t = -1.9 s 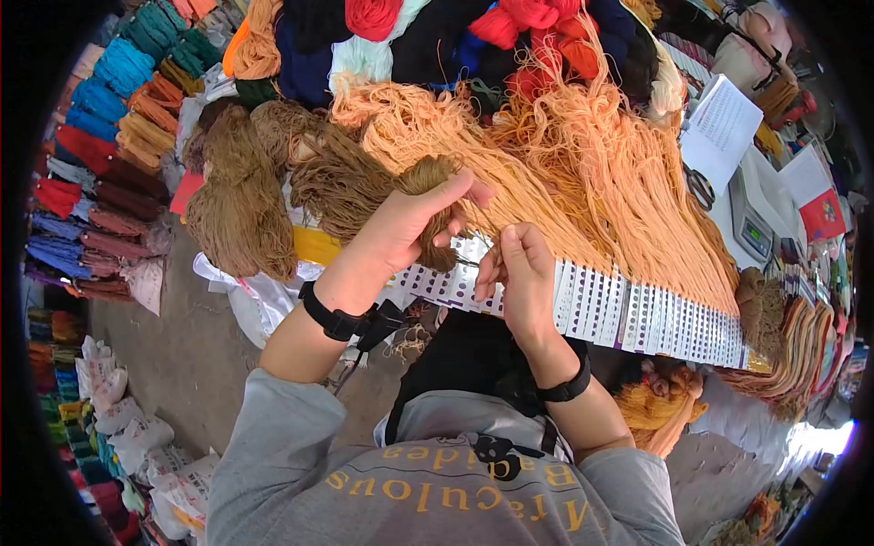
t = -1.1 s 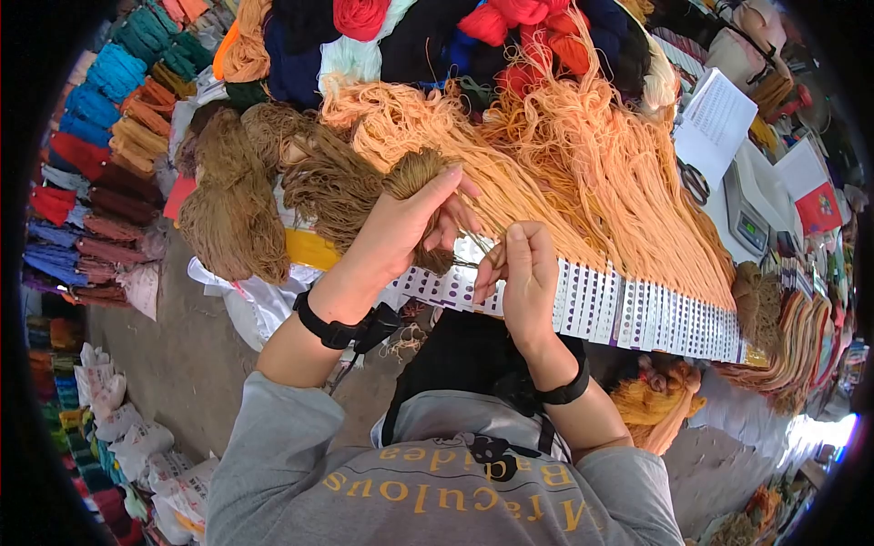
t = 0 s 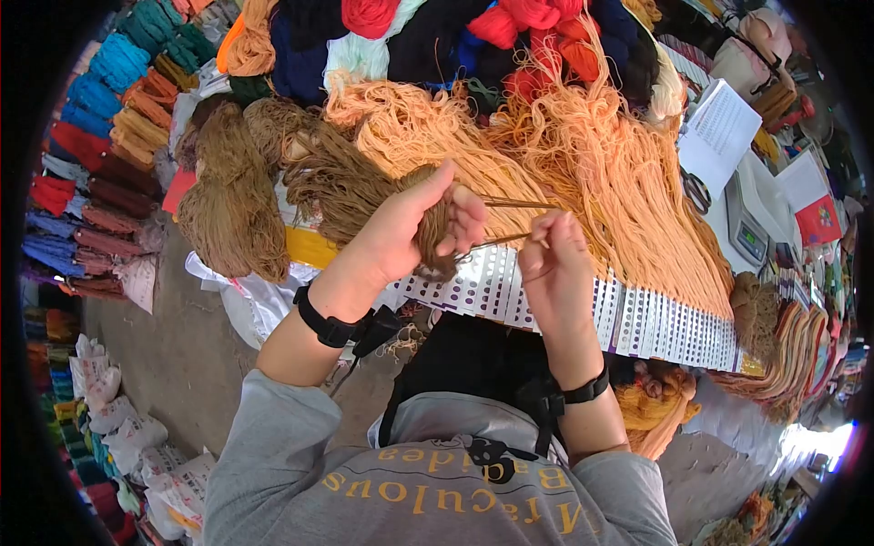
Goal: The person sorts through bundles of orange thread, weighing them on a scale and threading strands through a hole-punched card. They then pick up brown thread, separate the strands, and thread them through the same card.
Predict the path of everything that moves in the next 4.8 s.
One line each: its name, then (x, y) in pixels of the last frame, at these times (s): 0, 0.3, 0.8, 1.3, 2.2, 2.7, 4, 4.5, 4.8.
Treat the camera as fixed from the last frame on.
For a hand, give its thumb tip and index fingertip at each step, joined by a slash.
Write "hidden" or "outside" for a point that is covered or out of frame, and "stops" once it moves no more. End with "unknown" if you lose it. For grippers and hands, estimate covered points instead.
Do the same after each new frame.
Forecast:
large brown thread bundle: (369, 198) (381, 203) (388, 190) (314, 205) (359, 219) (366, 214) (350, 194) (370, 203) (380, 202)
thin bunch of brown strands: (526, 206) (488, 229) (518, 220) (605, 269) (587, 289) (588, 288) hidden hidden hidden
left hand: (446, 164)/(484, 206) (477, 182)/(520, 211) (428, 157)/(453, 177) (188, 134)/(199, 127) (481, 258)/(477, 256) (474, 239)/(472, 248) (334, 142)/(346, 144) (461, 204)/(480, 219) (465, 185)/(504, 205)
right hand: (558, 219)/(537, 229) (490, 227)/(485, 224) (540, 239)/(534, 236) (785, 312)/(781, 308) (498, 242)/(494, 247) (487, 246)/(494, 243) (471, 258)/(492, 244) (473, 243)/(473, 240) (502, 233)/(491, 241)

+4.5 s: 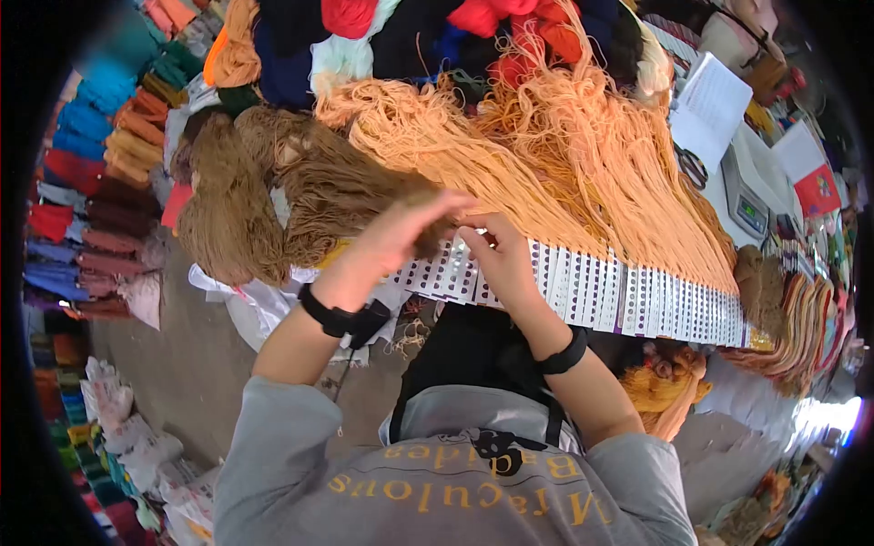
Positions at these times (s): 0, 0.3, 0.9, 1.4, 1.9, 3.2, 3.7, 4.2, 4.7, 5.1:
large brown thread bundle: (362, 198) (371, 195) (358, 189) (360, 186) (365, 183) (364, 186) (373, 197) (386, 205) (292, 198) (341, 200)
thin bunch of brown strands: hidden hidden (488, 229) (491, 236) (498, 223) (481, 239) (485, 221) (552, 196) (636, 268) (629, 276)
left hand: (451, 191)/(473, 206) (454, 172)/(494, 190) (434, 153)/(474, 167) (428, 150)/(472, 160) (443, 148)/(488, 161) (449, 152)/(495, 181) (471, 171)/(518, 196) (362, 139)/(374, 173) (139, 147)/(147, 135) (430, 192)/(451, 202)
right hand: (467, 231)/(467, 227) (494, 217)/(484, 226) (522, 217)/(506, 235) (531, 215)/(515, 234) (501, 228)/(494, 242) (488, 249)/(471, 273) (485, 213)/(483, 210) (614, 202)/(604, 195) (796, 311)/(802, 306) (560, 237)/(562, 227)

